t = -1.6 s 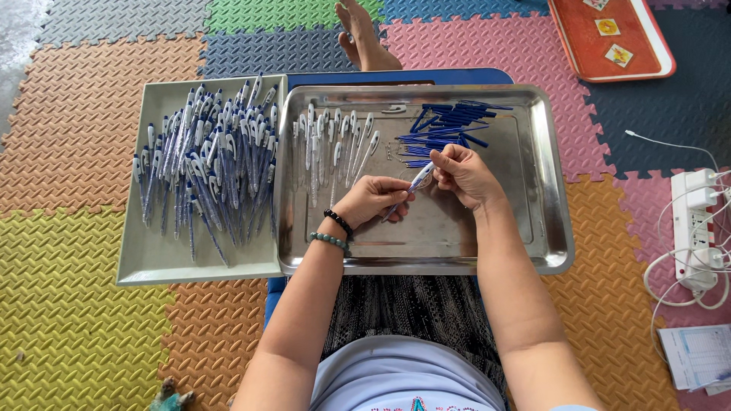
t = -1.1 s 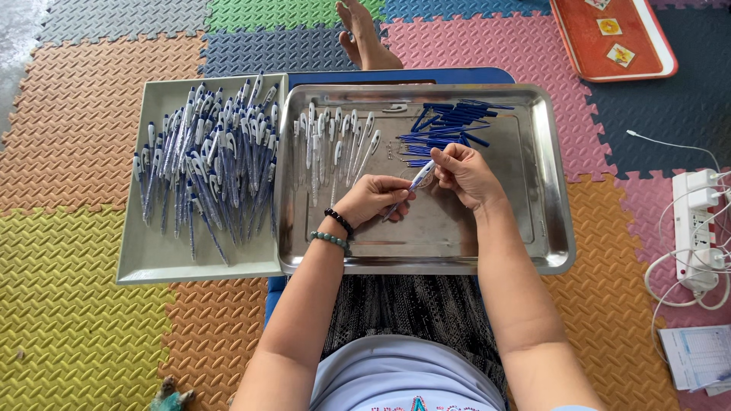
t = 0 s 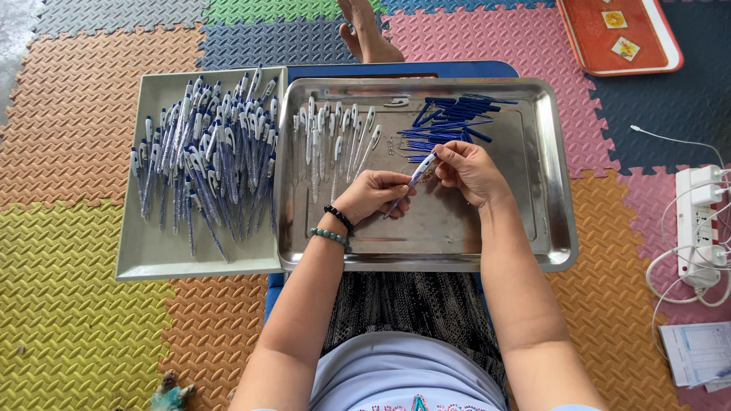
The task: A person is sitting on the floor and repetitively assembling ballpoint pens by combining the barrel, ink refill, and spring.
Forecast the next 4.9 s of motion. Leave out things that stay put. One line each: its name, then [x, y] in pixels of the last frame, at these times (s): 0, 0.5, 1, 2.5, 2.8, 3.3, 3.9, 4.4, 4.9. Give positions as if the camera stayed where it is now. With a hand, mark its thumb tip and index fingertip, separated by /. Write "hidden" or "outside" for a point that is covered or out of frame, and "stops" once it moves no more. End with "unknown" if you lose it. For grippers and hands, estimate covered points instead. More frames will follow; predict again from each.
clear pen barrel with white clip: [368, 152] [368, 152] [368, 152] [383, 149] [391, 156] [395, 163] [396, 159] [383, 152] [387, 151]
left hand: [409, 191]/[415, 181] [409, 187]/[414, 178] [332, 138]/[330, 122] [374, 162]/[379, 157] [380, 167]/[388, 160] [385, 173]/[392, 167] [384, 170]/[391, 164] [384, 164]/[388, 153] [388, 168]/[389, 154]
right hand: [435, 146]/[438, 154] [438, 138]/[439, 148] [478, 124]/[479, 127] [420, 137]/[422, 141] [438, 128]/[435, 133] [439, 131]/[436, 136] [428, 136]/[423, 134] [471, 135]/[478, 140] [425, 152]/[421, 146]

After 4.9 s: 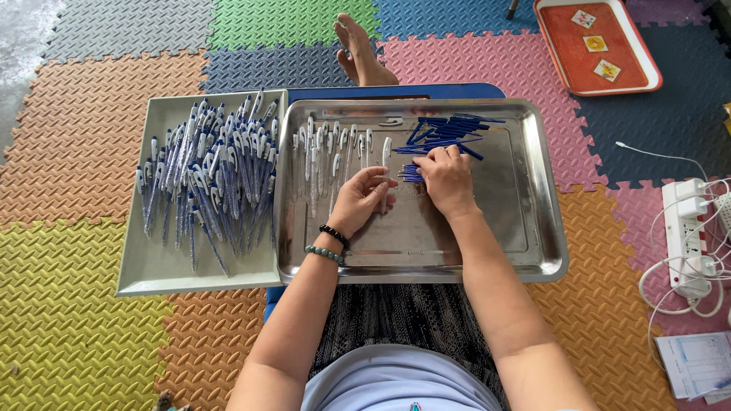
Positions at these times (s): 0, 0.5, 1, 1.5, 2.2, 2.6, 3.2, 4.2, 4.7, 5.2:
clear pen barrel with white clip: [385, 167] [385, 168] [386, 168] [404, 184] [405, 182] [396, 179] [381, 177] [397, 186] stops
blue ink refill: hidden [410, 179] [412, 164] [449, 152] [418, 169] hidden hidden hidden hidden hidden
left hand: [387, 184]/[387, 170] [386, 183]/[385, 171] [389, 184]/[386, 171] [400, 197]/[401, 186] [401, 199]/[402, 185] [394, 192]/[397, 180] [380, 192]/[386, 178] [390, 199]/[397, 186] stops
right hand: [421, 168]/[417, 163] [407, 170]/[410, 171] [433, 148]/[447, 138] [482, 135]/[494, 131] [430, 150]/[438, 145] [433, 147]/[429, 148] [429, 175]/[430, 168] [440, 147]/[437, 150] [436, 150]/[435, 150] [430, 153]/[427, 146]

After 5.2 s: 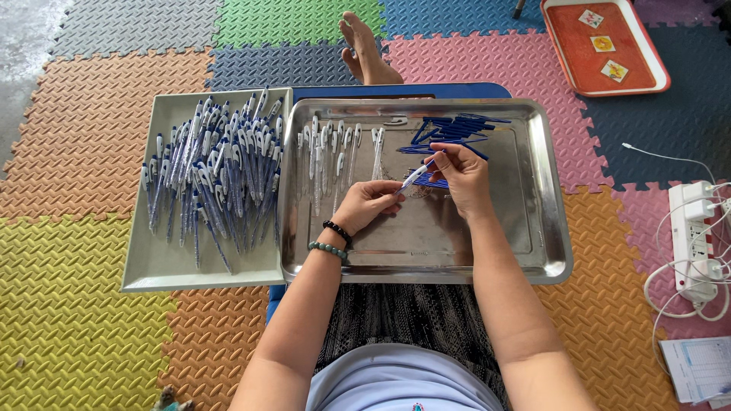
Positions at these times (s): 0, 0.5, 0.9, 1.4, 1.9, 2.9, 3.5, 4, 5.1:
clear pen barrel with white clip: [404, 185] [403, 183] [403, 184] [403, 184] [403, 184] [380, 174] hidden hidden hidden
clear pen barrel with white clip: [377, 154] [377, 154] [377, 154] [377, 154] [377, 154] [377, 154] [377, 154] [377, 154] [401, 173]
left hand: [398, 199]/[404, 185] [397, 197]/[402, 184] [398, 197]/[403, 183] [399, 197]/[404, 183] [399, 197]/[404, 184] [380, 180]/[383, 170] [283, 163]/[278, 151] [279, 167]/[272, 152] [398, 197]/[399, 181]
right hand: [435, 152]/[432, 145] [435, 151]/[430, 153] [427, 158]/[425, 158] [425, 158]/[426, 163] [426, 157]/[428, 163] [398, 182]/[404, 182] [399, 181]/[403, 181] [399, 183]/[403, 181] [434, 153]/[430, 143]

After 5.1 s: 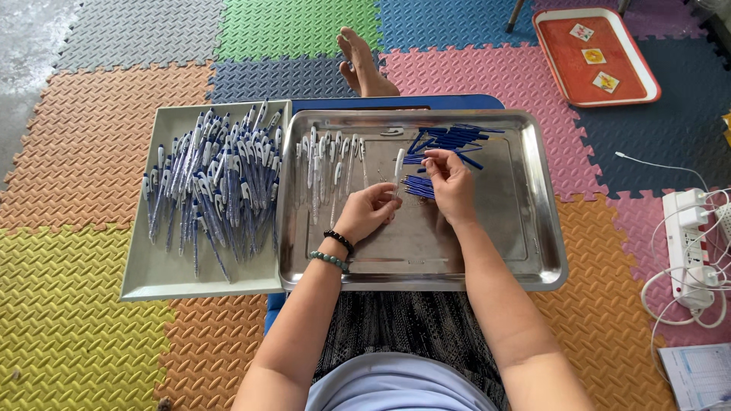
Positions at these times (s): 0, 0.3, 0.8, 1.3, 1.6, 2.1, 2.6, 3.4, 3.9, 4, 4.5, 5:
clear pen barrel with white clip: [396, 179] [409, 188] [410, 191] [407, 189] [399, 184] [392, 181] [369, 173] [395, 182] [396, 189] stops
blue ink refill: hidden hidden hidden hidden hidden hidden hidden [430, 158] [441, 162] [442, 162] [445, 166] [428, 174]
left hand: [395, 204]/[396, 189] [394, 212]/[401, 195] [396, 214]/[402, 197] [395, 212]/[401, 195] [396, 208]/[401, 193] [390, 205]/[395, 193] [376, 191]/[380, 185] [386, 201]/[393, 189] stops
right hand: [429, 161]/[426, 152] [436, 153]/[442, 151] [432, 156]/[438, 153] [428, 157]/[425, 162] [476, 148]/[476, 151] [443, 170]/[446, 168] [385, 192]/[385, 186] [435, 163]/[438, 165] [445, 156]/[448, 161] [441, 159]/[445, 163] [437, 161]/[441, 162] [431, 165]/[425, 160]

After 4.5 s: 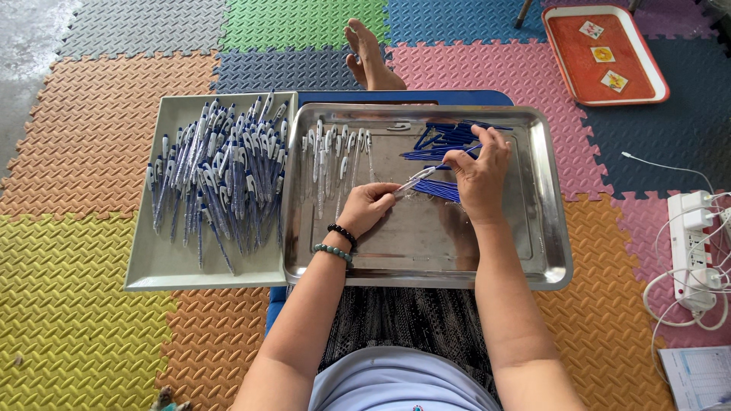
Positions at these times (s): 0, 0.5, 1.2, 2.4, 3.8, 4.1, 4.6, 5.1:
blue ink refill: [452, 162] [436, 170] hidden hidden hidden hidden hidden hidden
right hand: [445, 157]/[448, 157] [439, 161]/[432, 155] [441, 172]/[445, 168] [443, 158]/[440, 160] [444, 160]/[446, 155] [442, 160]/[438, 157] [438, 163]/[434, 162] [439, 164]/[437, 168]

